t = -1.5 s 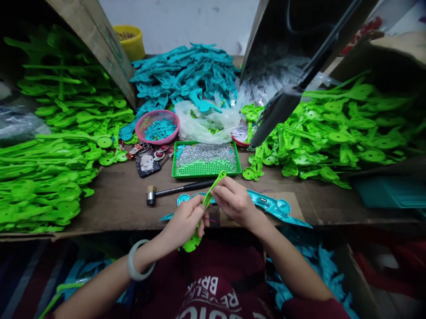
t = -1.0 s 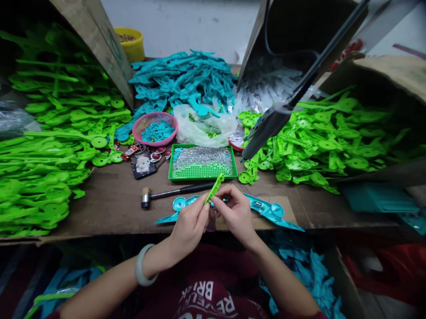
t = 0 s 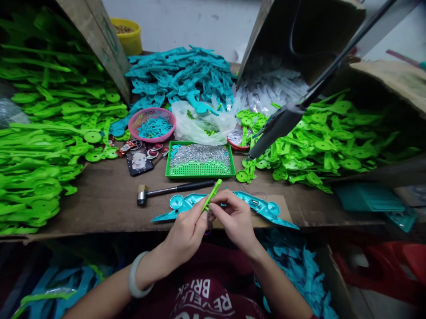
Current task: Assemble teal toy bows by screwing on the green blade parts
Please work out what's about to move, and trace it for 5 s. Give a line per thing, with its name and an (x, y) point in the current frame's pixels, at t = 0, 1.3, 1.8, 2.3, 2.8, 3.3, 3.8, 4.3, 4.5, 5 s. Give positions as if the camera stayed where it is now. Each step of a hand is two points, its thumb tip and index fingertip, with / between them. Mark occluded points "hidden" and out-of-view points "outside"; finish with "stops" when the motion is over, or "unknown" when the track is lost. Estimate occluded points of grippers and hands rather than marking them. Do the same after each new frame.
green plastic blade half with wiring: (206, 206) (203, 210) (205, 212) (198, 229) (152, 230) (130, 229) (144, 188) (161, 192) (163, 190) (160, 198)
teal toy bow body: (227, 198) (227, 198) (227, 198) (227, 198) (223, 197) (208, 194) (210, 189) (222, 191) (223, 191) (225, 195)
small black-handled mallet: (174, 190) (174, 190) (174, 190) (174, 190) (174, 190) (169, 175) (170, 169) stops
left hand: (205, 211)/(215, 200) (202, 216)/(209, 202) (205, 217)/(215, 211) (200, 214)/(208, 223) (161, 199)/(170, 212) (117, 215)/(134, 217) (131, 174)/(142, 178) (151, 178)/(157, 184) (157, 176)/(163, 181) (151, 186)/(159, 189)
right hand: (210, 205)/(209, 207) (212, 210)/(203, 208) (208, 213)/(210, 214) (203, 211)/(205, 212) (196, 197)/(194, 199) (137, 185)/(141, 184) (174, 189)/(173, 191) (190, 201)/(186, 201) (192, 200)/(187, 202) (193, 205)/(187, 203)

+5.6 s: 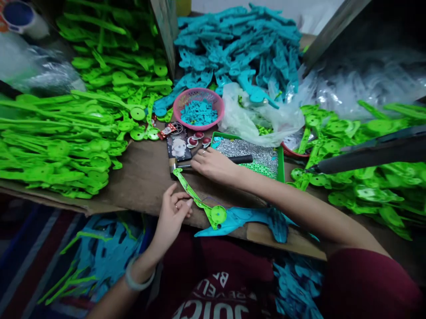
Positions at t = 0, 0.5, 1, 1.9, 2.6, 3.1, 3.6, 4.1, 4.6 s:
teal toy bow body: (275, 218) (275, 218) (274, 224) (275, 224) (276, 223) (277, 222) (278, 221) (283, 225) (280, 221)
small black-handled mallet: (212, 163) (202, 147) stops
left hand: (191, 198)/(178, 184) (205, 211)/(207, 193) (206, 206)/(207, 200) (204, 215)/(209, 208) (205, 218)/(213, 213) (216, 221)/(215, 214) (219, 224)/(224, 218) (219, 229)/(223, 219) (220, 234)/(224, 222)
right hand: (194, 166)/(195, 165) (210, 194)/(210, 182) (214, 219)/(212, 211) (221, 211)/(220, 215) (230, 219)/(225, 215) (229, 222)/(226, 218) (229, 219)/(228, 218) (224, 224)/(223, 227) (233, 222)/(234, 225)

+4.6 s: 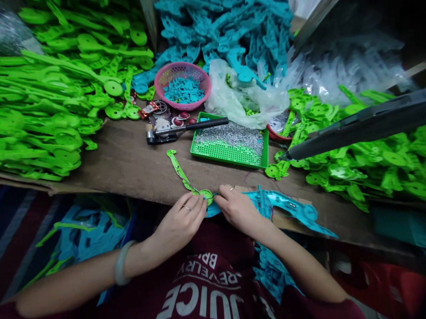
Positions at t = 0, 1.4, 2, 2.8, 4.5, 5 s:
teal toy bow body: (262, 200) (252, 198) (253, 197) (255, 200) hidden (261, 198)
left hand: (204, 212)/(208, 202) (216, 208)/(216, 191) (216, 206)/(217, 194) (216, 204)/(224, 196) unknown
right hand: (218, 202)/(218, 205) (235, 196)/(223, 196) (230, 197)/(224, 195) (247, 198)/(240, 195) outside/(409, 97) unknown

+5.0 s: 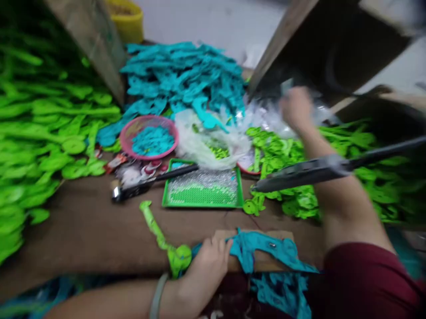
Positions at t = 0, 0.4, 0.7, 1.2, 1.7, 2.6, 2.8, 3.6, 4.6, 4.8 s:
teal toy bow body: (243, 244) (243, 249) (243, 249) (244, 250) (240, 252) stops
translucent plastic blade insert: hidden hidden (125, 278) (107, 247) (138, 254) (154, 255) (153, 249) (149, 247) (147, 250) (148, 250)
left hand: (223, 256)/(230, 241) outside/(234, 291) (148, 276)/(154, 260) (137, 248)/(148, 235) (159, 262)/(163, 252) (158, 245)/(163, 236) (166, 261)/(175, 249) (166, 269)/(169, 256) (167, 271)/(170, 257) (168, 271)/(167, 259)

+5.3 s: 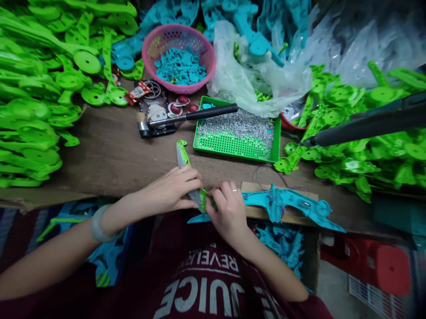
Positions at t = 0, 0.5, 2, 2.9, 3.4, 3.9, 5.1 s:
green plastic blade half with wiring: (193, 177) (194, 179) (91, 173) (91, 173) (91, 173) (91, 173) (167, 190)
translucent plastic blade insert: (187, 179) (187, 179) (154, 188) (132, 184) (119, 182) (119, 182) (175, 192)
green plastic blade cover half: hidden hidden hidden hidden (79, 103) (179, 140) (197, 174)
left hand: (199, 205)/(200, 193) (201, 208)/(203, 196) (191, 186)/(177, 159) (175, 170)/(176, 161) unknown
right hand: (210, 197)/(209, 201) (210, 194)/(207, 197) (187, 140)/(180, 140) outside (63, 20)/(63, 22) (184, 138)/(179, 120) (204, 211)/(205, 191)

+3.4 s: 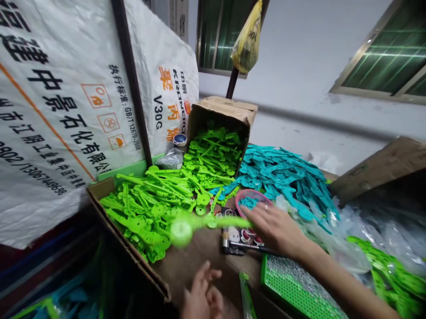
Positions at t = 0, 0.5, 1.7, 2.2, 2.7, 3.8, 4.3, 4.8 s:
green plastic blade half with wiring: (248, 303) (248, 303) outside outside outside outside outside outside
translucent plastic blade insert: (244, 306) (244, 306) outside outside outside outside outside outside
green plastic blade cover half: (213, 222) (269, 275) outside outside outside outside outside outside
right hand: (250, 214)/(241, 206) (299, 291)/(288, 270) outside outside outside (277, 280)/(272, 313) outside outside

